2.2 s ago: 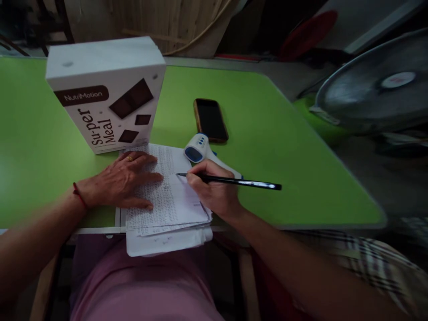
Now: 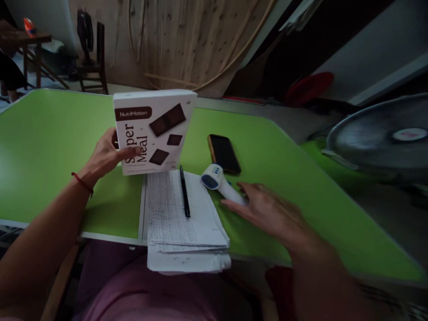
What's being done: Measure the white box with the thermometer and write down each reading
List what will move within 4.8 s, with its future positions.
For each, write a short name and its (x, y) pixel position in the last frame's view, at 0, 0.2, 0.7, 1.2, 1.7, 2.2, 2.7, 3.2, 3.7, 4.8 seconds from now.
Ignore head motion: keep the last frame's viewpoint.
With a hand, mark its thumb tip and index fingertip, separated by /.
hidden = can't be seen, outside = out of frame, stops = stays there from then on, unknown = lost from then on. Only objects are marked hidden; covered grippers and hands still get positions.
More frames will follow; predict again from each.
white Su-per Meal box: (152, 132) (152, 135) (155, 145) (154, 144) (154, 144) (155, 144) (155, 143) (153, 131) (147, 128) (152, 127)
black pen: (185, 191) (185, 191) (185, 191) (185, 191) (185, 191) (185, 191) (185, 191) (185, 191) (185, 191) (236, 191)
white and blue infrared thermometer: (221, 185) (222, 183) (185, 200) (170, 196) (168, 195) (167, 195) (167, 195) (228, 182) (219, 179) (228, 182)
left hand: (142, 151)/(133, 135) (143, 153)/(141, 145) (144, 159)/(141, 149) (144, 158)/(142, 150) (144, 159)/(142, 151) (145, 159)/(142, 153) (144, 161)/(140, 152) (142, 158)/(134, 133) (141, 157)/(134, 141) (175, 220)/(179, 195)
right hand: (226, 197)/(234, 189) (220, 194)/(226, 192) (181, 210)/(171, 206) (164, 200)/(158, 206) (165, 200)/(154, 196) (163, 200)/(152, 195) (161, 201)/(151, 197) (223, 196)/(225, 180) (218, 189)/(217, 175) (221, 194)/(226, 181)

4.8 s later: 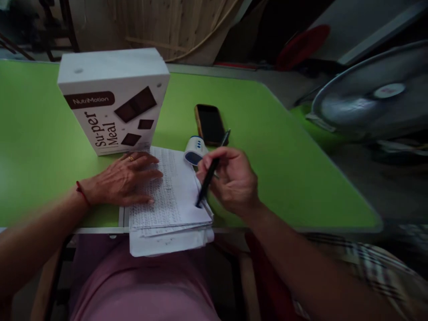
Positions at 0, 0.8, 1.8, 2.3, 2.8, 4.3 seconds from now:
black pen: (213, 169) (234, 181) (226, 183) (228, 182) (230, 181) (236, 180)
right hand: (201, 172)/(206, 157) (191, 178)/(193, 179) (187, 179)/(189, 183) (188, 178)/(191, 181) (190, 177)/(191, 181) (194, 176)/(196, 181)

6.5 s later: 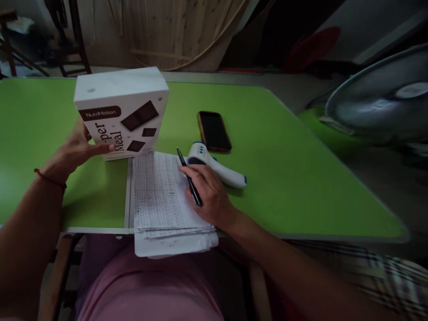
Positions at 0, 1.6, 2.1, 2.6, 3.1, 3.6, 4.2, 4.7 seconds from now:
white Su-per Meal box: (122, 114) hidden hidden (160, 145) (169, 147) (168, 150) (166, 154) (166, 153)
black pen: (189, 177) (199, 178) (199, 180) (196, 182) stops
white and blue infrared thermometer: (213, 165) (213, 165) (213, 165) (219, 159) (221, 235) (186, 240) stops
right hand: (186, 186)/(176, 168) (202, 179)/(186, 172) (200, 179)/(185, 172) (218, 174)/(229, 162) (222, 276)/(201, 233) (176, 273)/(178, 272) (167, 267)/(166, 255) (165, 267)/(170, 291)

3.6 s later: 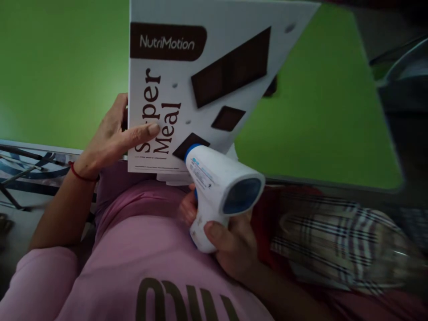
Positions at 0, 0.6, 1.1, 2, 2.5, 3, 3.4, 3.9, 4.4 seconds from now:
white Su-per Meal box: (208, 79) (205, 86) (205, 85) (146, 61) (153, 70) stops
black pen: (218, 132) (218, 132) (218, 132) (218, 132) (218, 132) (341, 129) (285, 140) (274, 144) (272, 144)
white and blue infrared thermometer: (217, 192) (212, 190) (209, 190) (250, 128) (253, 125) (257, 120) stops
right hand: (201, 219)/(195, 214) (189, 213)/(184, 201) (185, 211)/(183, 226) (245, 146)/(247, 121) (224, 122)/(223, 125) (272, 123)/(266, 122) (228, 135)/(231, 136) (223, 135)/(222, 139) (222, 136)/(222, 141)

